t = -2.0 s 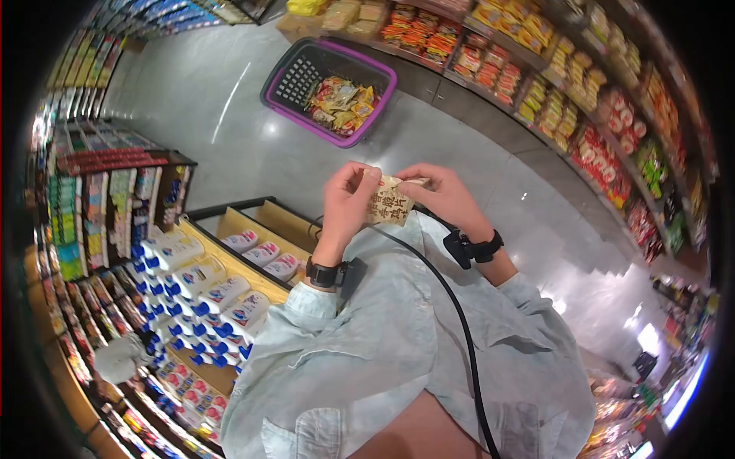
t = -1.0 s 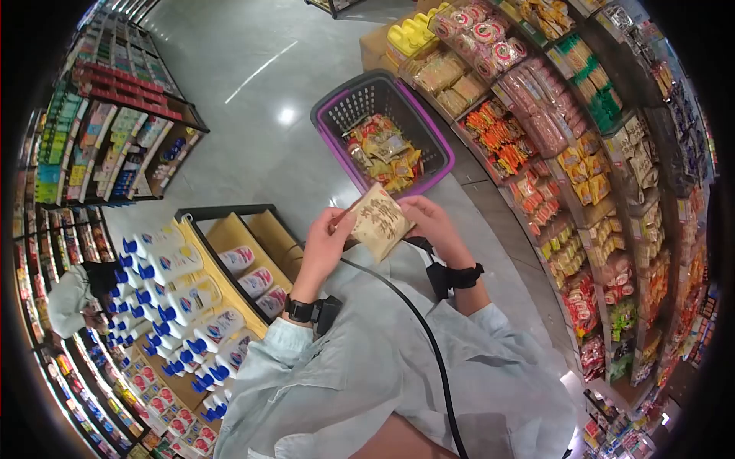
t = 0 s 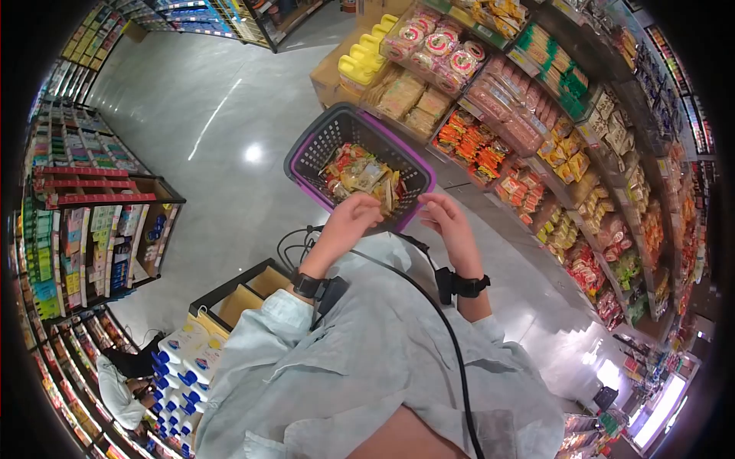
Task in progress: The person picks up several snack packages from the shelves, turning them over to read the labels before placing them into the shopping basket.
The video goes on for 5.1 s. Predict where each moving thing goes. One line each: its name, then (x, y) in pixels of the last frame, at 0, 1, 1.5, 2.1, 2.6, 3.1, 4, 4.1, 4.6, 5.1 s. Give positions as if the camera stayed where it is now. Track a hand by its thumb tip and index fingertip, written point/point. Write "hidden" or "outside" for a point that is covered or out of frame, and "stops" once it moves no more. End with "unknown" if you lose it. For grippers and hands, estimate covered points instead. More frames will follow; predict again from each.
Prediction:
beige snack bag with brown lettering: hidden hidden hidden (605, 150) (605, 150) (605, 150) (560, 231) (557, 234) (547, 250) (513, 269)
left hand: (375, 211)/(378, 206) (380, 247)/(379, 248) (495, 326)/(493, 315) (524, 257)/(520, 248) (541, 209)/(537, 202) (613, 168)/(619, 159) (601, 229)/(598, 224) (600, 229)/(597, 224) (577, 246)/(587, 228) (566, 285)/(589, 272)
right hand: (434, 202)/(423, 198) (457, 321)/(450, 313) (522, 362)/(520, 356) (563, 311)/(560, 306) (576, 246)/(573, 243) (627, 187)/(632, 180) (609, 233)/(610, 229) (607, 235)/(607, 230) (603, 255)/(607, 249) (581, 311)/(585, 306)

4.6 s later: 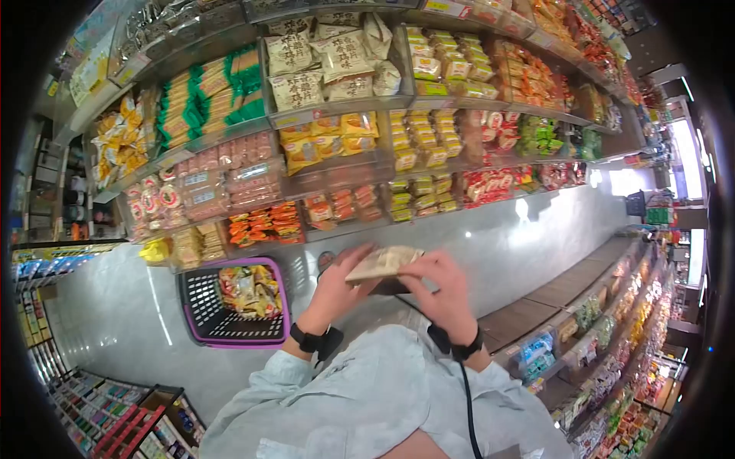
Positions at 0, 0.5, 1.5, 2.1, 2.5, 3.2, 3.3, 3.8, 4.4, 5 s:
beige snack bag with brown lettering: (385, 265) (369, 307) (395, 335) (330, 348) (284, 351) (251, 299) (244, 296) (244, 296) hidden hidden
left hand: (375, 278)/(371, 246) (383, 346)/(398, 317) (404, 429)/(399, 418) (293, 445)/(291, 434) (253, 415)/(253, 405) (231, 379)/(239, 373) (237, 375)/(240, 366) (283, 413)/(279, 403) (369, 411)/(362, 402) (514, 335)/(512, 322)
right hand: (406, 278)/(404, 269) (422, 364)/(417, 364) (444, 403)/(440, 397) (321, 443)/(318, 434) (271, 427)/(277, 417) (237, 362)/(239, 356) (250, 350)/(251, 346) (297, 403)/(300, 398) (387, 425)/(381, 417) (523, 307)/(519, 304)

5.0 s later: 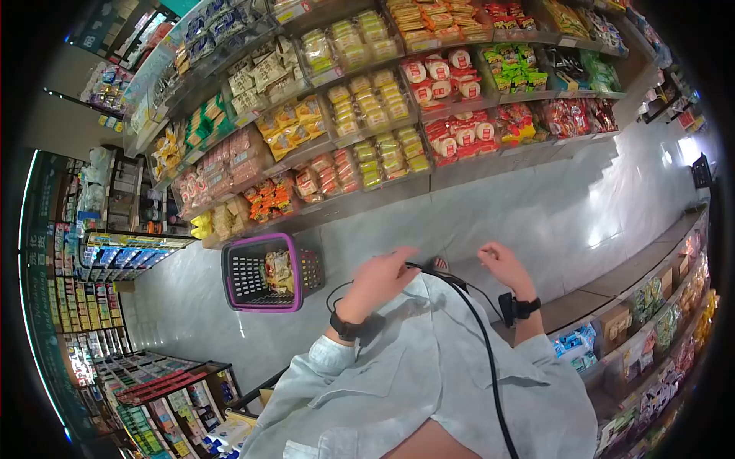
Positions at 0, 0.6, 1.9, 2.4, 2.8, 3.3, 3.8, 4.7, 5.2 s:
small orange snack packet: hidden hidden (440, 20) (440, 20) (444, 22) (439, 24) (399, 111) (455, 198) (456, 246)
left hand: (416, 270)/(414, 253) (398, 218)/(398, 207) (366, 129)/(363, 127) (424, 91)/(422, 86) (438, 97)/(436, 91) (405, 109)/(405, 104) (361, 143)/(357, 131) (461, 192)/(446, 183) (469, 247)/(451, 231)
right hand: (478, 254)/(480, 254) (440, 241)/(443, 235) (420, 129)/(420, 126) (458, 22)/(447, 9) (454, 24)/(451, 14) (449, 26)/(445, 16) (407, 118)/(410, 109) (471, 216)/(466, 200) (473, 263)/(467, 249)

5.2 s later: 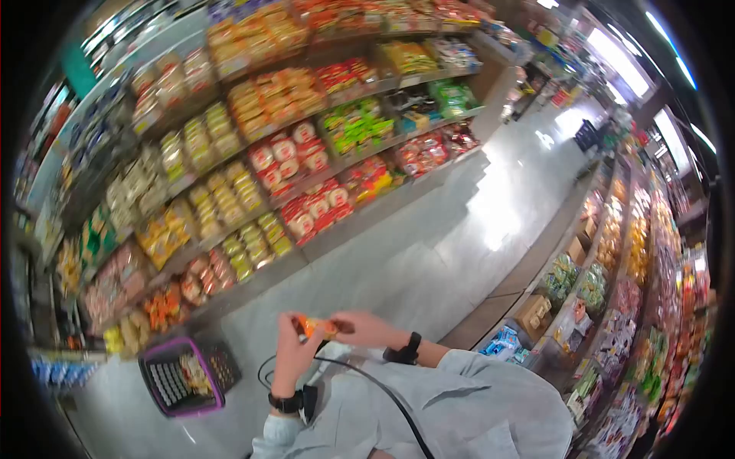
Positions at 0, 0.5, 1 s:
small orange snack packet: (315, 327) (247, 432) (233, 457)
left hand: (322, 327)/(302, 317) (248, 441)/(234, 438) outside
right hand: (335, 338)/(328, 325) (262, 437)/(255, 425) (236, 456)/(228, 449)

